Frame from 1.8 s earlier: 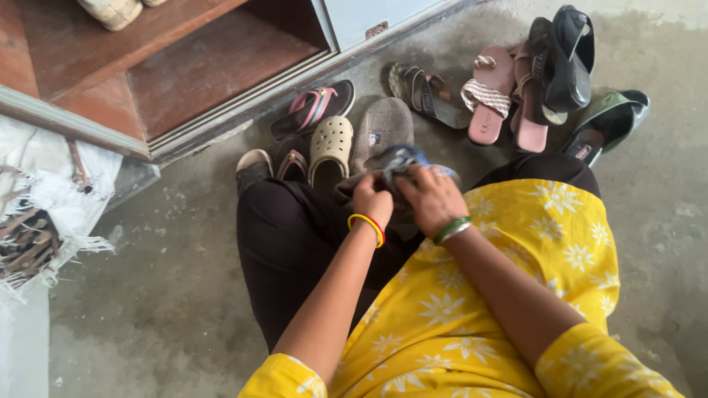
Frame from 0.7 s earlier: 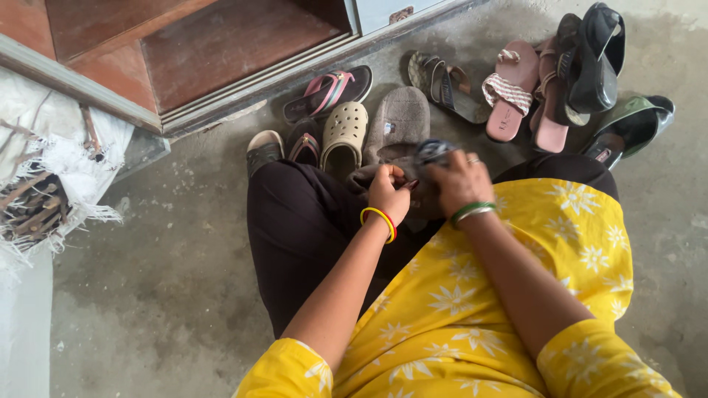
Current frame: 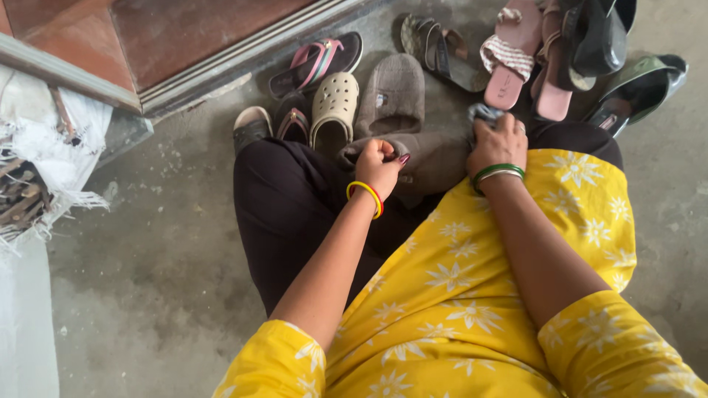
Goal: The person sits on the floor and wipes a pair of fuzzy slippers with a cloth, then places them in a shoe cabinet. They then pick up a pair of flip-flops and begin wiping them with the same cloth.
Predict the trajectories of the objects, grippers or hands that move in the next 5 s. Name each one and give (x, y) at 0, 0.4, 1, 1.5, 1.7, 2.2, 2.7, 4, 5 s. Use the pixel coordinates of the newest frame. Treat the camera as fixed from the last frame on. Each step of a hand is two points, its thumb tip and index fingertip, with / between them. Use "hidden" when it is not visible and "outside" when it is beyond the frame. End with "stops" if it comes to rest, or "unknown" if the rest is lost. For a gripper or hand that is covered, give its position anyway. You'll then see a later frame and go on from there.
grey-brown fuzzy slipper: (418, 163) (413, 161) (409, 160) (407, 146) (404, 139) (404, 133) (418, 117) (397, 126) (425, 151)
blue-grey checked cloth: (483, 116) (477, 127) (440, 123) (445, 108) (444, 106) (440, 109) (437, 118) (454, 121) (473, 124)
left hand: (403, 158)/(390, 151) (400, 158)/(387, 151) (403, 157)/(393, 149) (392, 139)/(382, 132) (390, 135)/(374, 131) (389, 132)/(376, 127) (394, 120)/(380, 122) (382, 138)/(370, 131) (405, 160)/(400, 143)
right hand: (467, 147)/(461, 130) (465, 146)/(458, 135) (448, 153)/(434, 132) (445, 148)/(432, 122) (452, 148)/(441, 121) (448, 151)/(437, 128) (435, 155)/(429, 134) (441, 152)/(442, 131) (482, 135)/(485, 116)

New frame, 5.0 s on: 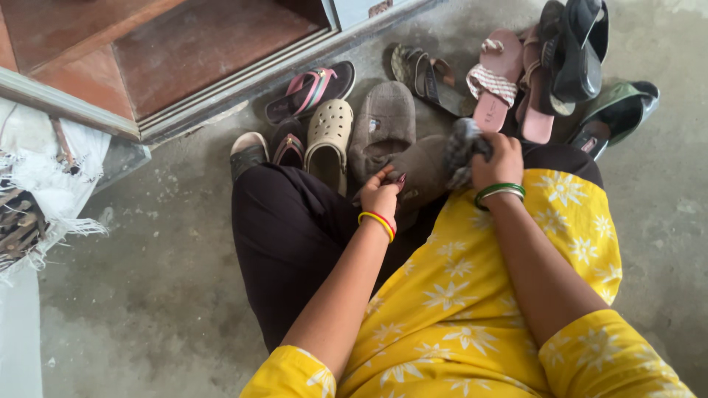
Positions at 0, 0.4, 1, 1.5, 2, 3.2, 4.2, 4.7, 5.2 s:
grey-brown fuzzy slipper: (418, 175) (405, 138) (372, 123) (331, 113) (397, 107) stops
grey-brown fuzzy slipper: (383, 128) (383, 128) (383, 128) (383, 128) (383, 128) (381, 141) (406, 159) (392, 167) (407, 167)
blue-grey checked cloth: (464, 149) (475, 156) (466, 170) (460, 175) (456, 171) (455, 183) (525, 102) (553, 106) (541, 116)
left hand: (400, 183)/(394, 167) (385, 151)/(373, 135) (355, 128)/(342, 108) (320, 115)/(308, 100) (385, 120)/(377, 102) (374, 188)/(375, 168) (381, 208)/(386, 197) (382, 200)/(379, 191) (391, 205)/(390, 185)
right hand: (473, 159)/(475, 141) (478, 164)/(490, 150) (471, 174)/(477, 158) (464, 179)/(469, 164) (460, 176)/(466, 161) (467, 167)/(481, 145) (489, 143)/(492, 119) (525, 142)/(534, 102) (523, 146)/(539, 126)

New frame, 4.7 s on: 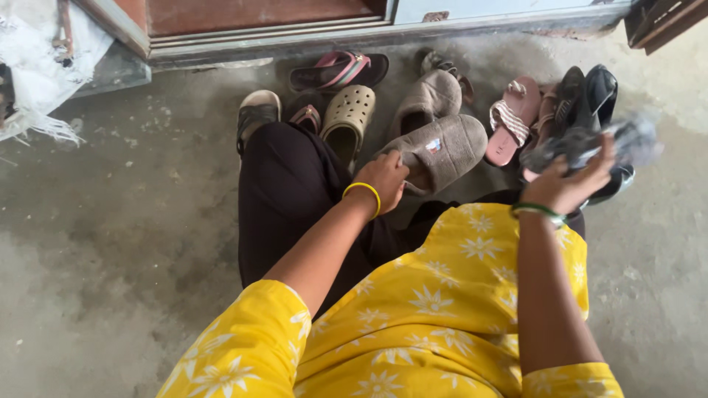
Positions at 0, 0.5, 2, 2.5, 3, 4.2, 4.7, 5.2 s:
grey-brown fuzzy slipper: (434, 155) (448, 158) (465, 162) (464, 172) (470, 178) (451, 170) (456, 167) (456, 164)
blue-grey checked cloth: (592, 146) (571, 154) (456, 140) (462, 147) (515, 87) (403, 188) (413, 201) hidden
left hand: (403, 185)/(402, 176) (413, 192)/(417, 173) (465, 137)/(472, 123) (458, 149)/(454, 142) (476, 143)/(492, 128) (410, 159)/(408, 156) (427, 168)/(423, 167) (463, 167)/(465, 161)
right hand: (553, 171)/(579, 138) (544, 176)/(565, 162) (493, 174)/(489, 168) (494, 175)/(490, 169) (491, 181)/(488, 174) (488, 184)/(487, 177) (489, 184)/(487, 175) (486, 178)/(489, 169)

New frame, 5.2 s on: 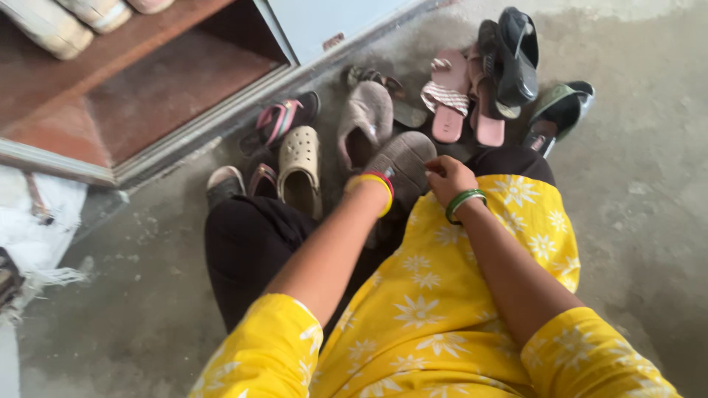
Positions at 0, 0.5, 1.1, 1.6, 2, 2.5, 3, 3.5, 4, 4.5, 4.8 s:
grey-brown fuzzy slipper: (400, 171) (400, 176) (396, 173) (389, 172) (384, 175) (375, 178) (331, 175) (322, 174) (339, 164) (336, 165) (326, 169)
blue-grey checked cloth: hidden hidden hidden (429, 170) (425, 168) (421, 166) (382, 165) (388, 187) (382, 194) (358, 147) (380, 194)
left hand: (399, 176)/(402, 168) (418, 170)/(417, 160) (404, 180)/(405, 175) (381, 185)/(383, 180) (386, 191)/(389, 188) (364, 177)/(365, 170) (341, 177)/(335, 191) (350, 198)/(338, 176) (364, 198)/(347, 169) (326, 175)/(329, 161) (302, 178)/(310, 161)
right hand: (431, 174)/(431, 164) (443, 162)/(454, 151) (433, 163)/(434, 158) (427, 162)/(438, 147) (429, 176)/(436, 147) (426, 174)/(438, 147) (378, 172)/(395, 146) (385, 183)/(388, 159) (385, 202)/(383, 177) (373, 183)/(364, 159) (373, 195)/(372, 173)

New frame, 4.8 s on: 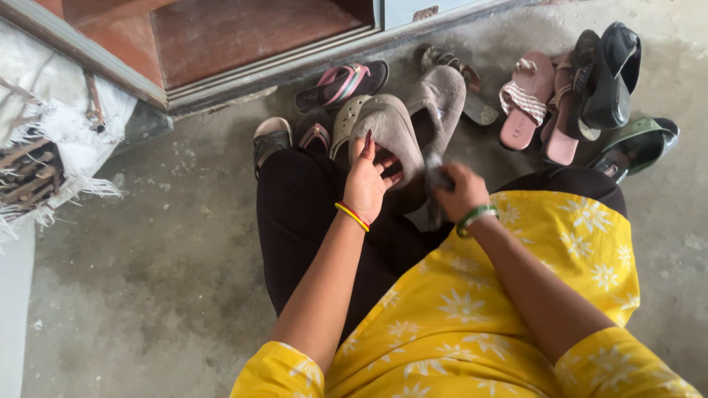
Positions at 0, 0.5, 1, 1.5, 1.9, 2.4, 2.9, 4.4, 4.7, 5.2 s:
grey-brown fuzzy slipper: (388, 142) (380, 144) (377, 141) (379, 150) (387, 158) (388, 148) (372, 148) (417, 185) (416, 186) (404, 192)
blue-grey checked cloth: (436, 180) (420, 195) (413, 171) (391, 125) (420, 155) (425, 206) (416, 172) (434, 163) (446, 173) (425, 161)
left hand: (368, 144)/(373, 129) (354, 144)/(362, 131) (350, 143)/(364, 132) (359, 146)/(369, 137) (362, 150)/(373, 140) (361, 142)/(373, 138) (340, 145)/(374, 138) (407, 151)/(421, 152) (396, 137)/(406, 161) (400, 146)/(392, 173)
right hand: (429, 179)/(433, 157) (419, 198)/(419, 167) (415, 189)/(411, 158) (405, 160)/(385, 132) (415, 166)/(414, 142) (425, 213)/(424, 189) (416, 193)/(412, 164) (461, 177)/(436, 153) (459, 176)/(440, 153) (427, 180)/(435, 160)

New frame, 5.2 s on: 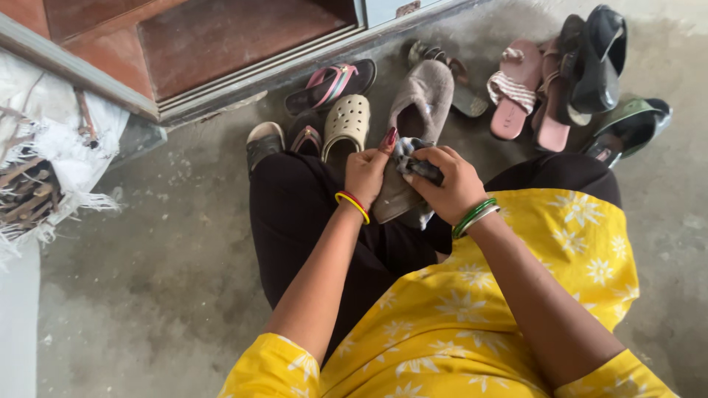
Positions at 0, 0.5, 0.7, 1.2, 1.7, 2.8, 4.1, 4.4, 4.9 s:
grey-brown fuzzy slipper: (396, 191) (394, 191) (394, 191) (390, 189) (389, 194) (435, 188) (400, 142) (397, 145) (403, 150)
blue-grey checked cloth: (415, 160) (432, 154) (436, 170) (423, 160) (413, 158) (444, 142) (418, 186) (426, 132) (437, 129)
left hand: (389, 146)/(384, 174) (370, 154)/(366, 184) (363, 155)/(360, 184) (358, 152)/(356, 182) (370, 155)/(367, 183) (391, 133)/(439, 162) (344, 152)/(392, 132) (345, 150)/(399, 130) (354, 155)/(407, 136)
right hand: (418, 179)/(424, 158) (448, 174)/(439, 146) (446, 185)/(433, 165) (436, 184)/(426, 161) (431, 187)/(417, 161) (451, 159)/(439, 138) (432, 190)/(421, 164) (432, 168)/(419, 139) (443, 162)/(433, 132)

